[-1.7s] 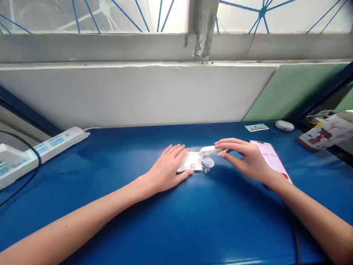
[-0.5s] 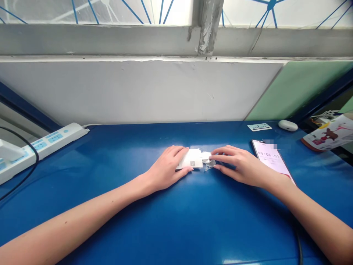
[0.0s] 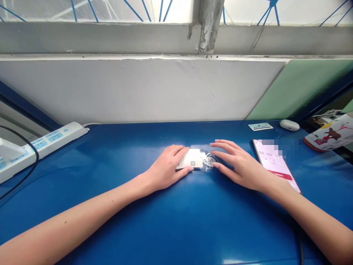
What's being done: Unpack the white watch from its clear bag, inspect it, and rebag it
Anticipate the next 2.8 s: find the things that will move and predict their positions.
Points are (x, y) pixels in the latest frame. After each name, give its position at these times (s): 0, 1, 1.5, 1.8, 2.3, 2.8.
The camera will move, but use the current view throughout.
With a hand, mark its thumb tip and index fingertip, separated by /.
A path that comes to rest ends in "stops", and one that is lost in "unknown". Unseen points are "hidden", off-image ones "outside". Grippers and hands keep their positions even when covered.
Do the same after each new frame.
left hand: (192, 168)/(192, 151) (194, 178)/(193, 150) (193, 175)/(192, 150) (192, 174)/(192, 151) (191, 171)/(192, 152) (192, 171)/(194, 153)
right hand: (215, 166)/(208, 157) (215, 167)/(208, 160) (209, 174)/(199, 158) (207, 174)/(199, 156) (204, 175)/(195, 156) (210, 163)/(199, 158)

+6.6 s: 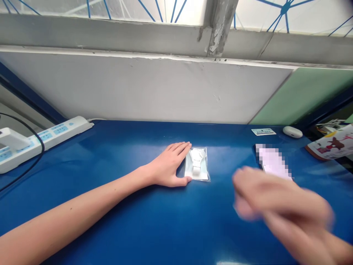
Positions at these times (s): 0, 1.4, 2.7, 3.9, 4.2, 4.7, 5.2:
left hand: (189, 180)/(193, 147) (189, 175)/(190, 148) (188, 172)/(192, 150) (189, 173)/(190, 154) (189, 172)/(190, 152) (189, 173)/(192, 152) (189, 173)/(192, 155)

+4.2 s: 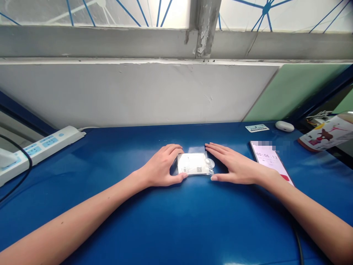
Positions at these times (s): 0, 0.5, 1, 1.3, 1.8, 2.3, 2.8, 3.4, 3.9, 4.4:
right hand: (213, 180)/(205, 148) (206, 171)/(200, 152) (206, 163)/(198, 153) (212, 161)/(197, 149) (211, 162)/(203, 162) (208, 166)/(201, 153) (205, 168)/(201, 163) (205, 168)/(199, 162) (208, 165)/(203, 160) (218, 164)/(213, 159)

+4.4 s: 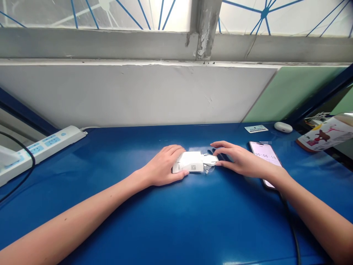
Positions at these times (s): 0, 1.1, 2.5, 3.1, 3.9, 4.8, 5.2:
white wristwatch: (209, 159) (218, 156) (193, 141) (193, 141) (196, 138) (197, 141) (206, 135)
clear plastic bag with white card: (191, 162) (192, 162) (180, 156) stops
left hand: (187, 173)/(187, 154) (187, 173)/(188, 154) (204, 158)/(212, 166) (199, 158)/(211, 171) (201, 159)/(204, 162) (206, 161)/(214, 173) (209, 172)/(222, 184)
right hand: (217, 163)/(213, 159) (222, 162)/(217, 156) (193, 129)/(177, 136) (194, 129)/(177, 136) (199, 127)/(183, 129) (189, 136)/(179, 132) (203, 122)/(194, 119)

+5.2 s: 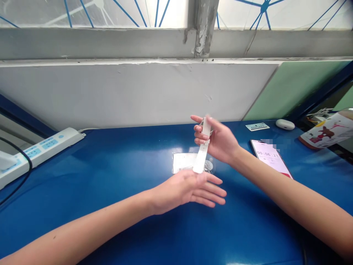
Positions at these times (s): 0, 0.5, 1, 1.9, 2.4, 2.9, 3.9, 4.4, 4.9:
white wristwatch: (206, 134) (191, 136) (190, 141) (196, 146) (199, 147) (196, 142) (213, 158) (213, 156) (207, 157)
clear plastic bag with white card: (189, 162) (189, 162) (189, 162) (189, 162) (189, 162) (189, 162) (196, 164) (196, 159) (195, 160)
left hand: (211, 173)/(224, 184) (198, 155)/(203, 152) (196, 154)/(210, 173) (205, 160)/(208, 170) (206, 161)/(209, 175) (191, 150)/(195, 153) (193, 175)/(192, 150) (192, 168)/(190, 148) (193, 169)/(191, 151)
right hand: (204, 120)/(194, 118) (192, 129)/(188, 132) (187, 133)/(185, 137) (200, 118)/(179, 129) (200, 122)/(180, 131) (206, 134)/(192, 128) (224, 162)/(213, 156) (225, 161)/(213, 156) (222, 164)/(203, 154)

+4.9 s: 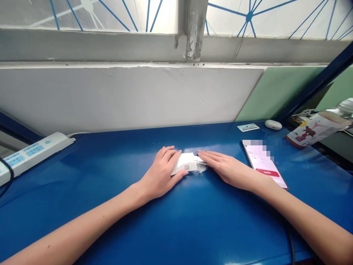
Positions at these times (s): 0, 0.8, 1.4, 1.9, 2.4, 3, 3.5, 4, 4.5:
clear plastic bag with white card: (188, 163) (188, 163) (188, 163) (189, 163) (189, 166) (188, 166) (188, 166) (188, 167) (192, 171)
left hand: (186, 172)/(185, 154) (187, 173)/(184, 155) (186, 173)/(183, 156) (186, 177)/(184, 155) (190, 186)/(186, 156) (190, 187)/(186, 157) (189, 187)/(187, 158) (187, 182)/(187, 159) (187, 181)/(191, 162)
right hand: (214, 165)/(196, 156) (205, 162)/(201, 159) (205, 172)/(196, 153) (205, 170)/(198, 149) (206, 170)/(198, 162) (203, 177)/(192, 163) (200, 182)/(191, 161) (199, 184)/(188, 165) (208, 163)/(195, 159)

